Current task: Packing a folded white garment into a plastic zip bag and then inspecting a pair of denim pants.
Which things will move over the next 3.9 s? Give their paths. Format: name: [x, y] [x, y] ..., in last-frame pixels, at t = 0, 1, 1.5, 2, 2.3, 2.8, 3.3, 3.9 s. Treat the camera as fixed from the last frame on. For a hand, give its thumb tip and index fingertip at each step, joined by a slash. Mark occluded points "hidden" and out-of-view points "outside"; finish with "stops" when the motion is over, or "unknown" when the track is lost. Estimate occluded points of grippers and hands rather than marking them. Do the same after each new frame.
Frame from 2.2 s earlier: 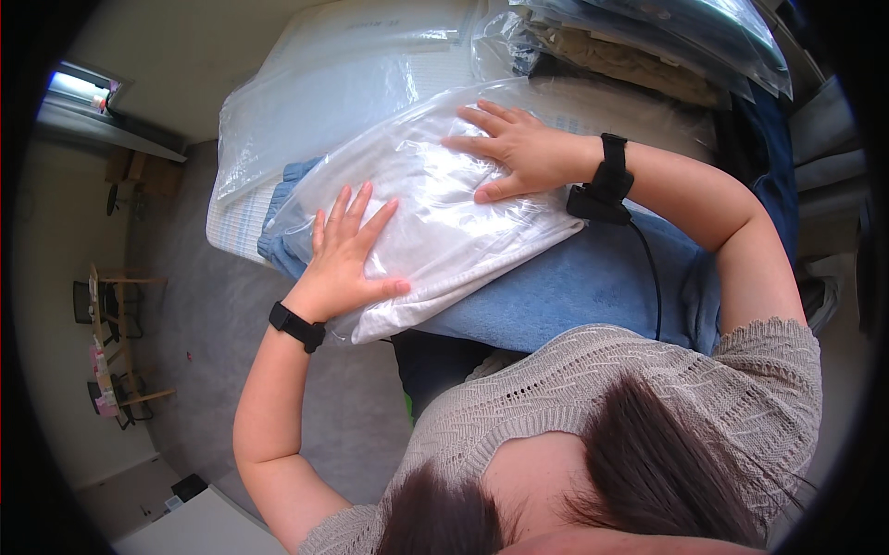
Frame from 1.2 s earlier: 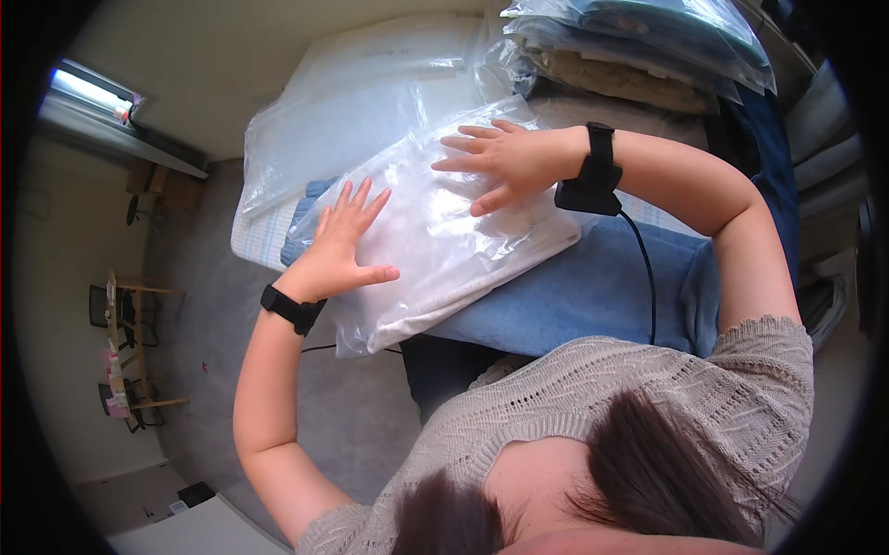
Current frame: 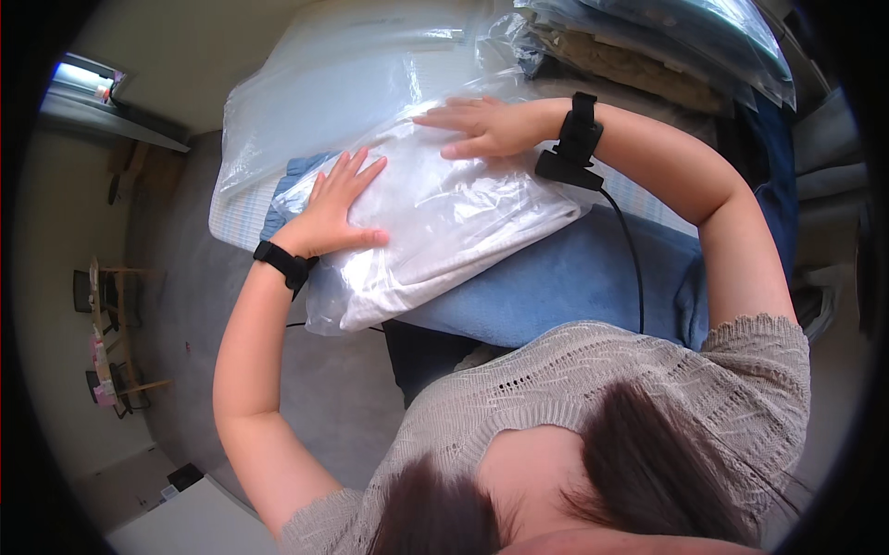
white garment in clear zip bag: [431, 212] [431, 204] [434, 196] [431, 194] [393, 137] [448, 214] [452, 216] [454, 208]
left hand: [391, 242]/[384, 163] [317, 279]/[321, 237] [345, 287]/[328, 243] [313, 266]/[316, 238] [212, 239]/[223, 216] [288, 230]/[307, 231] [359, 303]/[330, 280] [345, 286]/[348, 283]
right hand: [452, 166]/[426, 125] [568, 157]/[525, 133] [562, 173]/[529, 134] [559, 145]/[535, 121] [601, 69]/[571, 67] [569, 131]/[562, 138] [578, 191]/[578, 166] [570, 200]/[574, 168]

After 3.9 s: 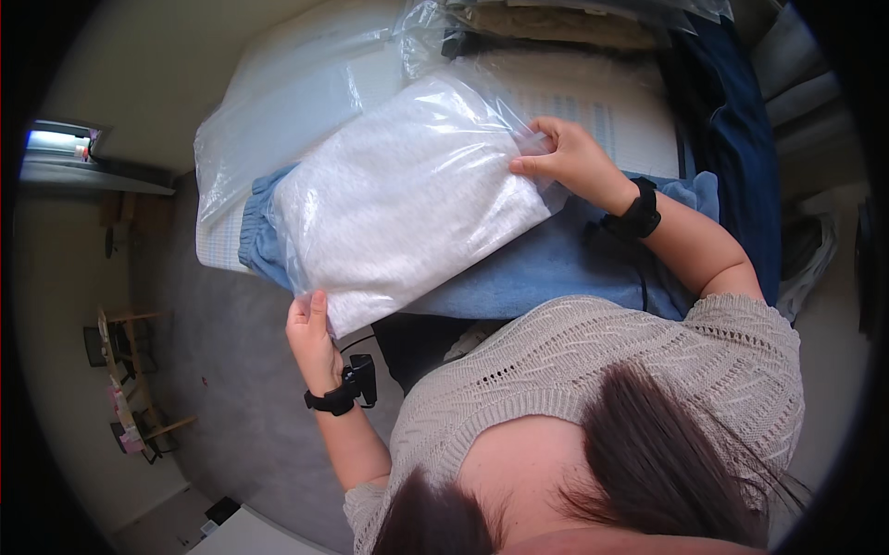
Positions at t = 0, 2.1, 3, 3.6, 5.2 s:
white garment in clear zip bag: [410, 198] [335, 149] [410, 203] stops
right hand: [522, 169]/[525, 137] [529, 176]/[484, 181] [528, 187]/[510, 181] [522, 198]/[508, 175] [516, 195]/[508, 207]

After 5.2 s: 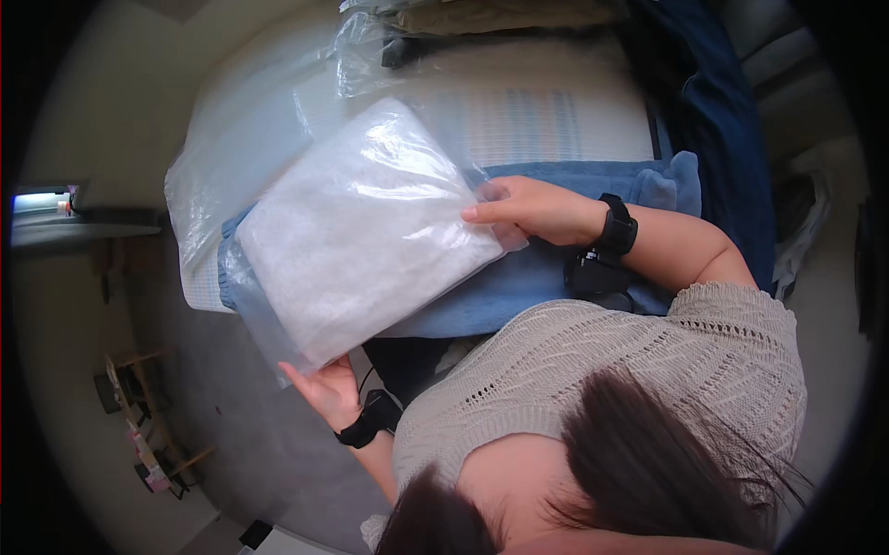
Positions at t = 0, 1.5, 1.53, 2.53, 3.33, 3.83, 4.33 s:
white garment in clear zip bag: [364, 229] [375, 220] [376, 225] [381, 220] [360, 223] [324, 73] outside
left hand: [287, 357]/[302, 328] [216, 320]/[224, 297] [237, 323]/[244, 303] [319, 325]/[314, 305] [314, 324]/[300, 303] [137, 416]/[99, 353] outside
right hand: [473, 211]/[471, 220] [472, 175]/[441, 183] [465, 180]/[441, 189] [493, 213]/[504, 212] [471, 195]/[471, 181] [703, 54]/outside outside

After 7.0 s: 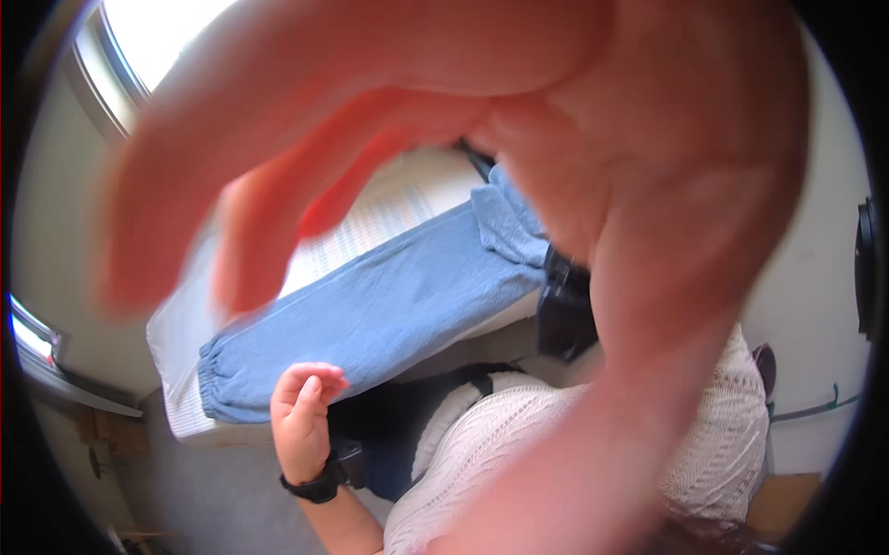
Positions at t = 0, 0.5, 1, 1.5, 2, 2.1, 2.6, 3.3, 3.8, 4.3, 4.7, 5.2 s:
dark blue denim drawstring pants: [554, 89] [554, 89] [548, 132] [555, 135] [591, 120] [599, 117] [702, 119] [464, 331] [462, 327] [438, 160] [388, 231] [396, 273]
left hand: [311, 393]/[322, 384] [334, 354]/[345, 348] [328, 441]/[328, 407] [391, 382]/[394, 364] [395, 473]/[406, 446] [398, 465]/[406, 442] [311, 345]/[316, 298] [320, 292]/[325, 288] [304, 296]/[310, 294] [171, 216]/[180, 205] [232, 348]/[225, 324] [242, 399]/[228, 376]
right hand: [434, 263]/[380, 50] [552, 81]/[558, 86] [578, 116]/[590, 121] [590, 96]/[602, 97] [655, 58]/[656, 59] [678, 58]/[682, 59] [730, 28]/[728, 10] [507, 311]/[473, 258] [571, 266]/[569, 254] [675, 27]/[677, 13] [590, 139]/[578, 123] [538, 143]/[512, 141]

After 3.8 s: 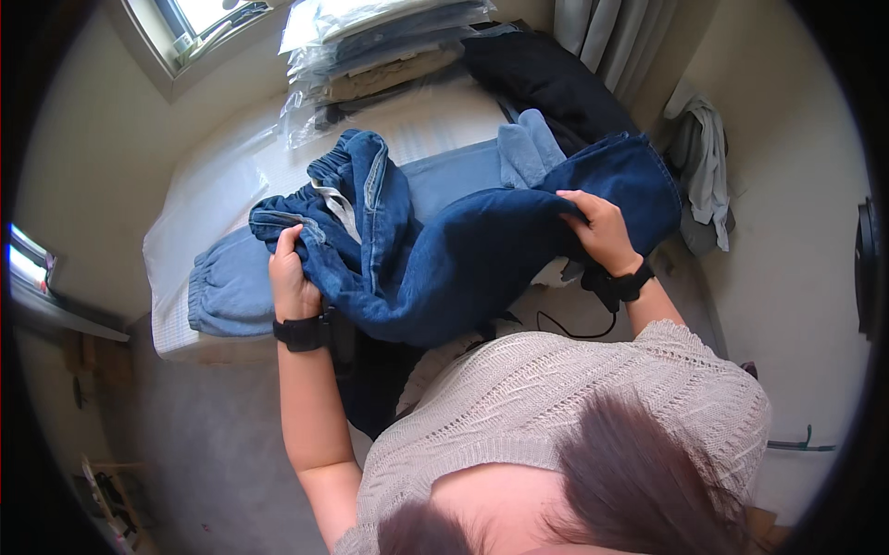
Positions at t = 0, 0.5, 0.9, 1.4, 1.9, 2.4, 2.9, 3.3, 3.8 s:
dark blue denim drawstring pants: [458, 257] [453, 75] [393, 155] [396, 199] [371, 174] [381, 151] [376, 182] [402, 222] [409, 220]
left hand: [300, 223]/[306, 222] [173, 135]/[184, 123] [223, 274]/[217, 250] [228, 322]/[216, 298] [483, 331]/[481, 275] [370, 418]/[359, 403] [233, 297]/[222, 287] [249, 297]/[235, 290] [241, 293]/[218, 292]
right hand: [572, 215]/[571, 202] [697, 3]/outside [602, 95]/[591, 77] [549, 95]/[524, 90] [620, 90]/[612, 77] [524, 119]/[556, 141] [560, 18]/[548, 19] [350, 168]/[341, 178] [348, 219]/[344, 227]

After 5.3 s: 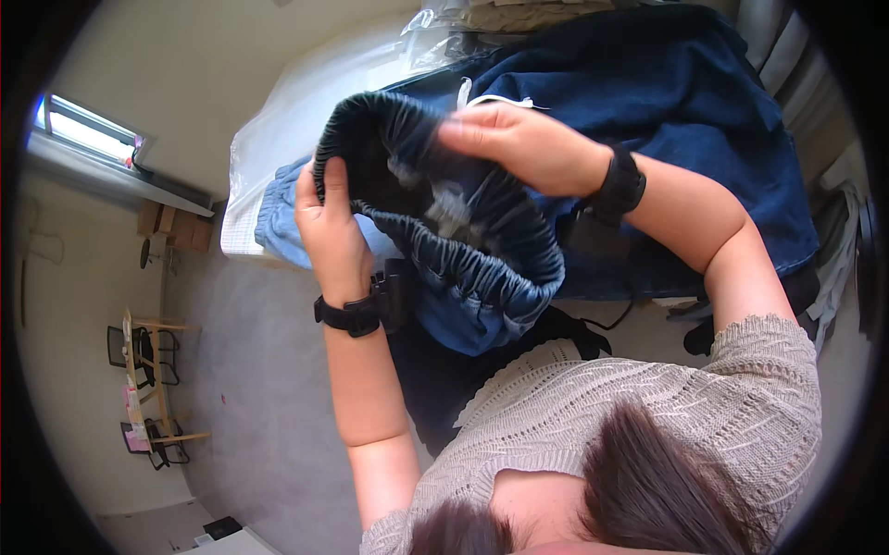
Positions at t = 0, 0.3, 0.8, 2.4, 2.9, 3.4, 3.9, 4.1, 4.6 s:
dark blue denim drawstring pants: [583, 187] [606, 190] [600, 179] [606, 178] [605, 184] [597, 188] [600, 180] [604, 180] [588, 160]
left hand: [350, 160]/[338, 144] [324, 174]/[353, 154] [386, 187]/[397, 176] [395, 194]/[404, 184] [401, 181]/[407, 182] [380, 211]/[391, 192] [368, 184]/[397, 162] [361, 185]/[393, 154] [327, 196]/[361, 166]
right hand: [449, 132]/[429, 154] [484, 58]/[454, 69] [477, 132]/[452, 122] [461, 93]/[448, 104] [466, 210]/[451, 152] [455, 103]/[447, 105] [457, 100]/[447, 105] [471, 89]/[463, 82] [499, 269]/[435, 230]

